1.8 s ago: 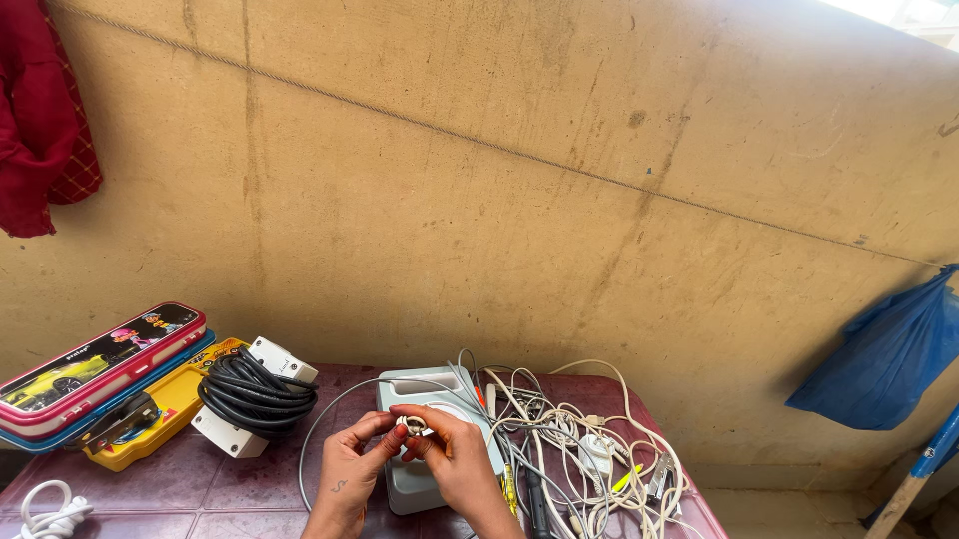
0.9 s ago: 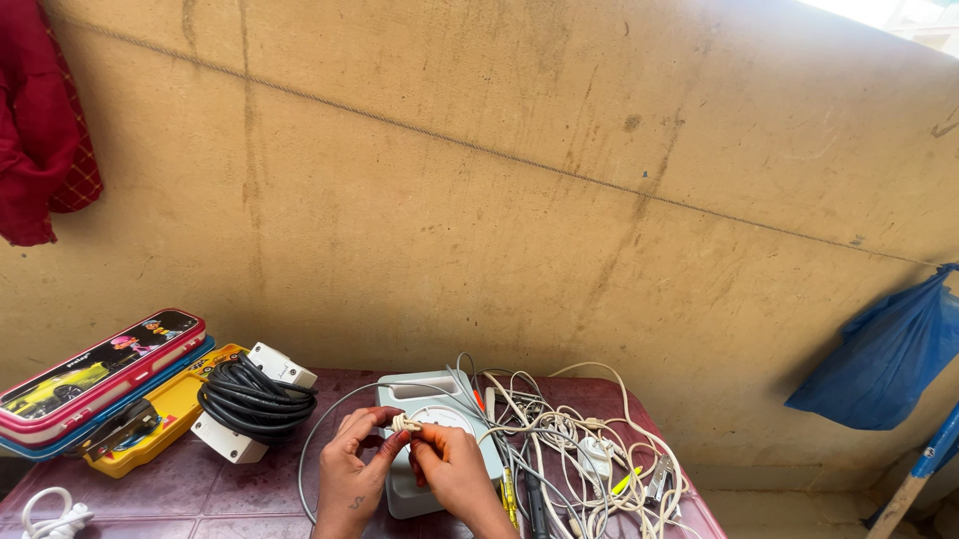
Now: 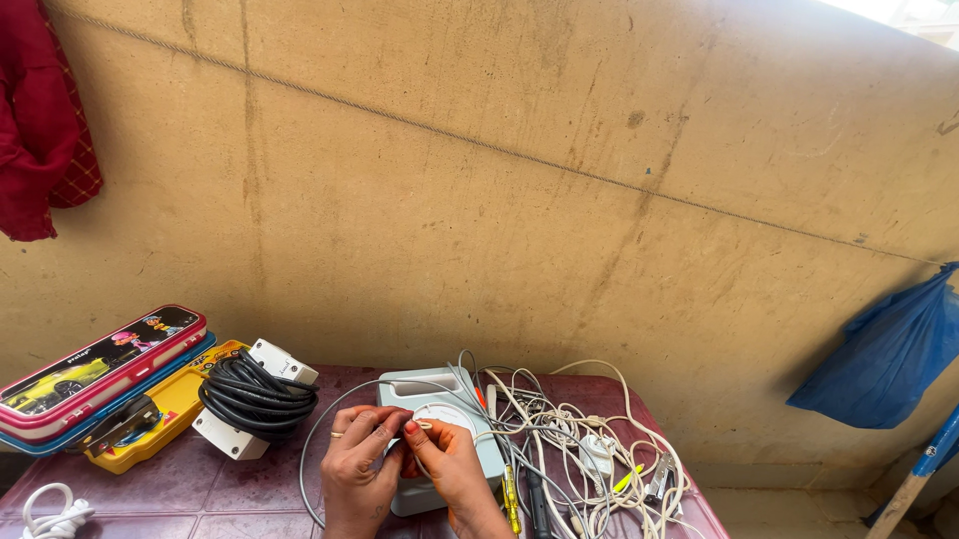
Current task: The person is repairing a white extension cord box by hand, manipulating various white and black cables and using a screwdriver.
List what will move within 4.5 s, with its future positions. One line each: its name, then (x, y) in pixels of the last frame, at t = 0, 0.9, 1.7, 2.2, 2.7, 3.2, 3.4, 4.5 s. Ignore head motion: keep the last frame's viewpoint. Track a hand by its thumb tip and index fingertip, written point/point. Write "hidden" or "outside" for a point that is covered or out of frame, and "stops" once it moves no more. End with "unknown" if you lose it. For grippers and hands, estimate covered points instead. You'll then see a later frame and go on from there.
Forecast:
left hand: (403, 440)/(406, 411) (404, 431)/(406, 403) (411, 435)/(416, 409) (407, 436)/(412, 415) (405, 433)/(402, 407) (417, 444)/(411, 393) (415, 450)/(417, 394) (411, 432)/(415, 417)
right hand: (409, 423)/(402, 446) (403, 433)/(394, 432) (404, 440)/(403, 413) (413, 434)/(432, 419) (414, 439)/(406, 438) (412, 430)/(411, 445) (413, 433)/(409, 437) (411, 439)/(411, 389)

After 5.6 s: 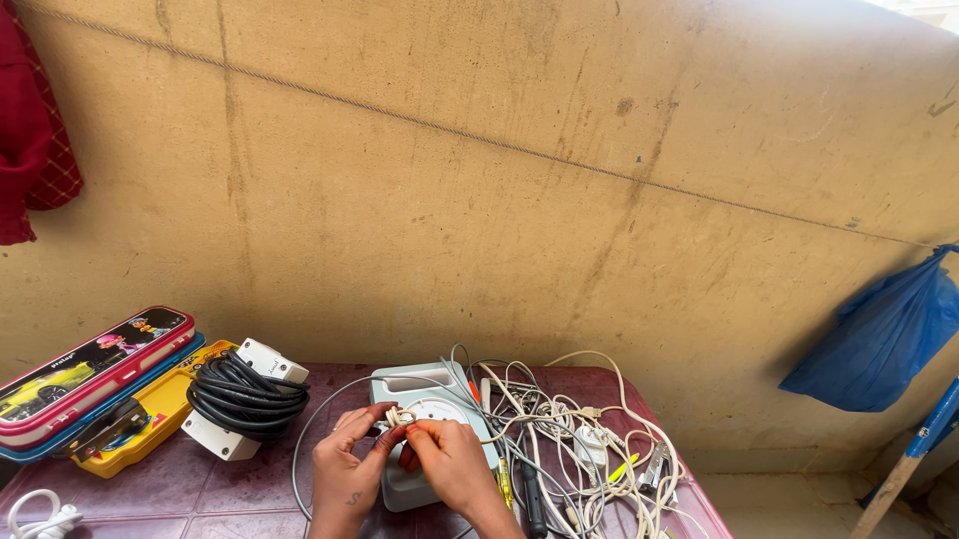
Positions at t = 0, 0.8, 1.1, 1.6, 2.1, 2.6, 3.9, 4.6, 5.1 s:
left hand: (398, 433)/(390, 405) (409, 440)/(404, 401) (420, 443)/(409, 399) (411, 446)/(412, 408) (406, 440)/(402, 412) (396, 440)/(399, 414) (421, 446)/(415, 399) (409, 436)/(402, 409) (410, 435)/(406, 408)
right hand: (411, 430)/(407, 454) (406, 425)/(397, 433) (413, 426)/(400, 429) (406, 439)/(398, 442) (421, 416)/(428, 435) (401, 427)/(403, 441) (417, 429)/(412, 441) stops

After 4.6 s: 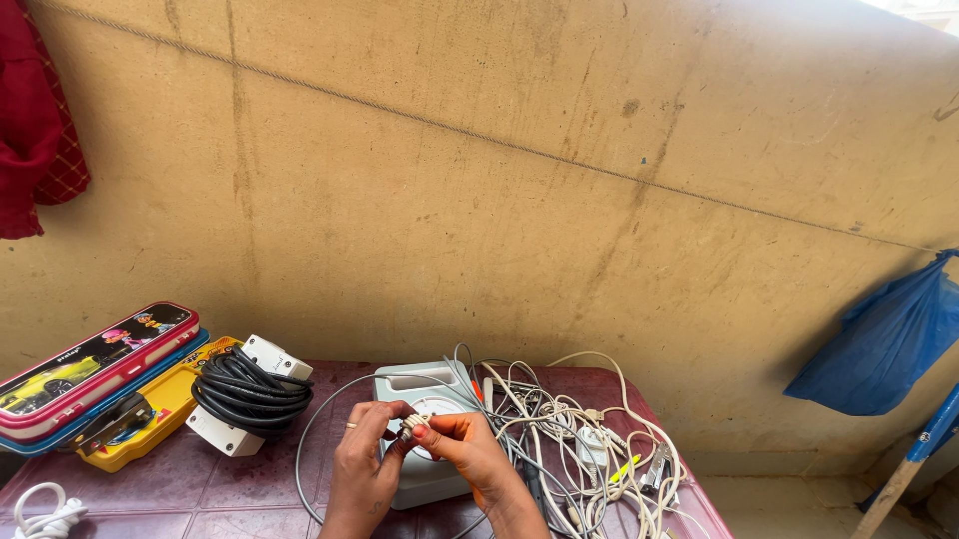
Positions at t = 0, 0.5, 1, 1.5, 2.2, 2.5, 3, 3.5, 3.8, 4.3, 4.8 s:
left hand: (413, 435)/(406, 409) (414, 435)/(410, 407) (417, 440)/(411, 406) (422, 441)/(408, 412) (404, 441)/(411, 404) (404, 441)/(415, 410) (413, 438)/(423, 410) (406, 435)/(419, 401) (400, 438)/(413, 385) (429, 443)/(425, 404) (422, 442)/(413, 406)
right hand: (417, 429)/(412, 442) (424, 415)/(419, 444) (418, 417)/(419, 450) (426, 414)/(428, 430) (433, 417)/(428, 438) (425, 418)/(425, 445) (419, 433)/(416, 437) (411, 435)/(411, 435) (412, 436)/(410, 437) (426, 426)/(420, 436) (418, 426)/(413, 444)

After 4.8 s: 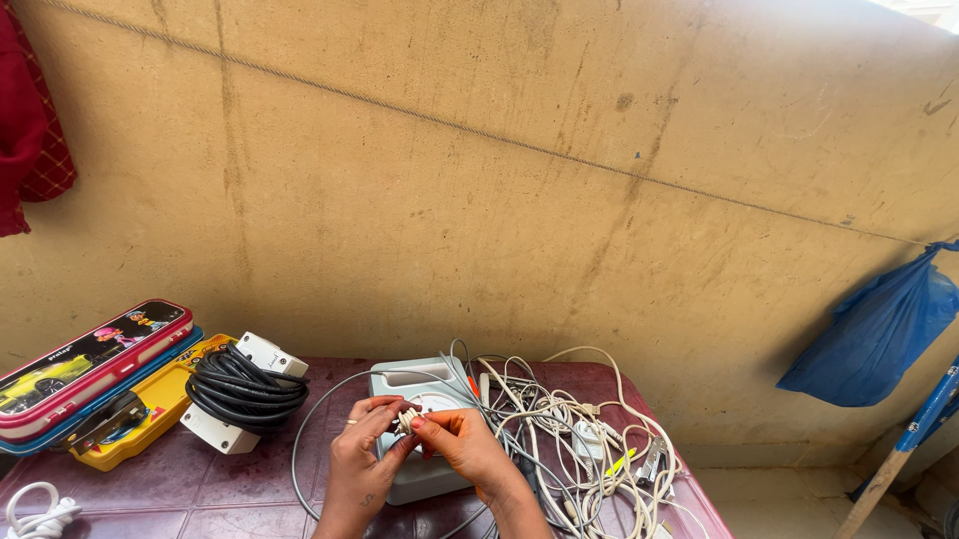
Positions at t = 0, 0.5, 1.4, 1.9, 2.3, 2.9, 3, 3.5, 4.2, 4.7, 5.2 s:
cream-white cable with coiled end: (408, 421) (403, 426) (405, 429) (409, 425) (405, 424) (404, 418) (407, 418) (414, 412) (390, 421) (380, 417) (393, 414)
left hand: (417, 438)/(408, 403) (391, 431)/(400, 403) (413, 438)/(420, 402) (409, 433)/(410, 404) (404, 433)/(411, 398) (394, 430)/(399, 402) (396, 433)/(403, 401) (405, 447)/(413, 388) (384, 426)/(384, 408) (374, 424)/(369, 408) (388, 423)/(385, 407)
right hand: (413, 422)/(408, 440) (404, 425)/(402, 435) (412, 423)/(403, 427) (424, 403)/(416, 431) (410, 417)/(397, 425) (400, 419)/(398, 432) (403, 421)/(394, 429) (405, 429)/(421, 408) (402, 421)/(402, 411) (389, 424)/(392, 408) (401, 422)/(407, 416)

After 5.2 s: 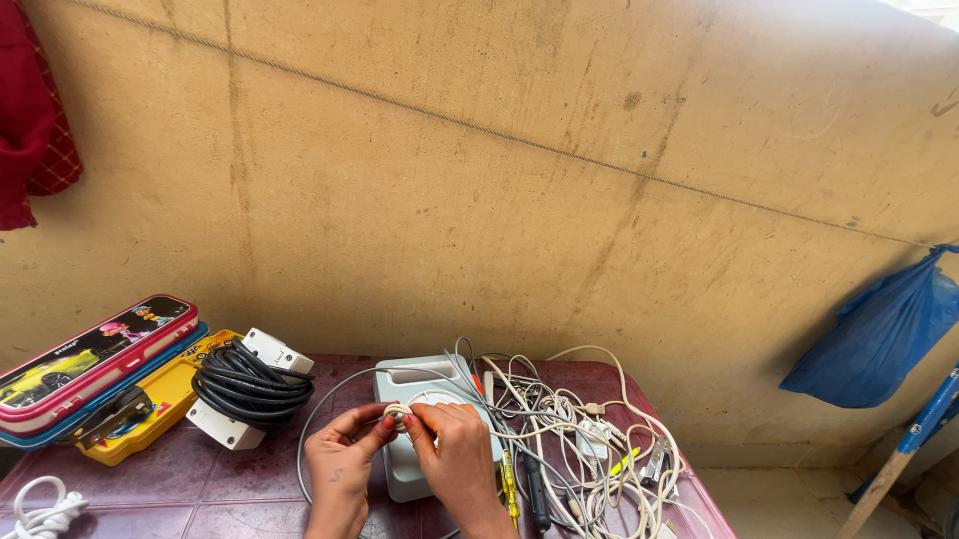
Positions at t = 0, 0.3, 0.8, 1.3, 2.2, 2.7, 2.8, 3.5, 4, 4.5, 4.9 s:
left hand: (392, 421)/(389, 404) (397, 434)/(409, 409) (381, 422)/(384, 406) (384, 420)/(386, 408) (399, 427)/(398, 405) (381, 418)/(379, 405) (377, 416)/(376, 403) (401, 432)/(408, 395) (383, 428)/(394, 405) (383, 413)/(377, 396) (399, 418)/(396, 398)
right hand: (405, 419)/(412, 414) (413, 429)/(418, 421) (408, 417)/(417, 412) (401, 420)/(402, 397) (427, 432)/(405, 401) (401, 423)/(404, 402) (395, 427)/(398, 402) (423, 427)/(418, 414) (414, 426)/(408, 395) (394, 421)/(399, 400) (425, 418)/(422, 397)

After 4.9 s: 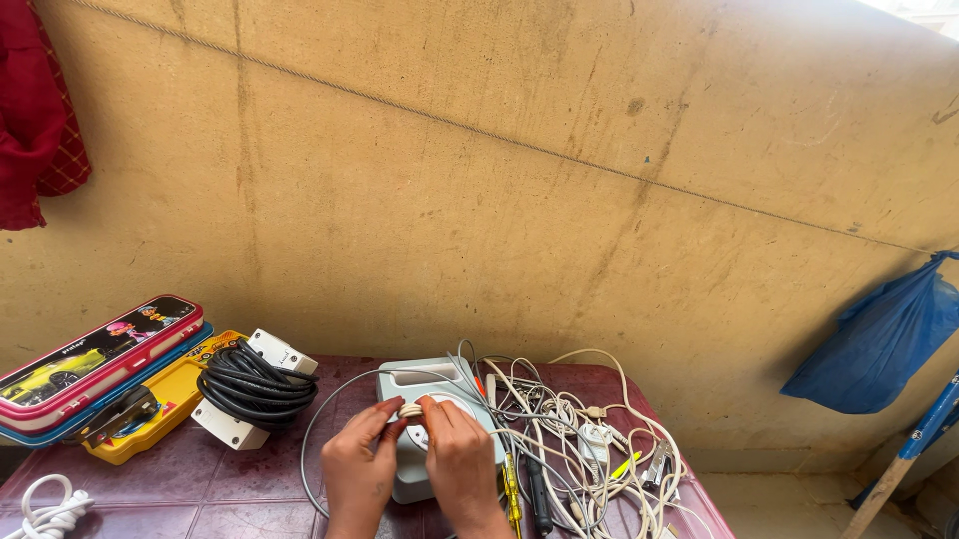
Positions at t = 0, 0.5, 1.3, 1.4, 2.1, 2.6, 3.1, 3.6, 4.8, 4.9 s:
cream-white cable with coiled end: (409, 410) (398, 419) (376, 414) (379, 412) (377, 417) (379, 415) (387, 412) (405, 407) (388, 411) (388, 411)
left hand: (400, 420)/(397, 400) (387, 425)/(392, 407) (366, 415)/(364, 405) (369, 413)/(367, 405) (364, 418)/(369, 409) (366, 418)/(371, 412) (376, 421)/(384, 409) (406, 419)/(409, 408) (385, 418)/(377, 397) (385, 418)/(381, 395)
right hand: (427, 420)/(423, 399) (416, 428)/(409, 406) (388, 429)/(400, 413) (387, 428)/(407, 419) (397, 419)/(409, 440) (394, 420)/(402, 423) (384, 432)/(405, 413) (410, 420)/(423, 399) (402, 425)/(403, 400) (392, 431)/(401, 399)

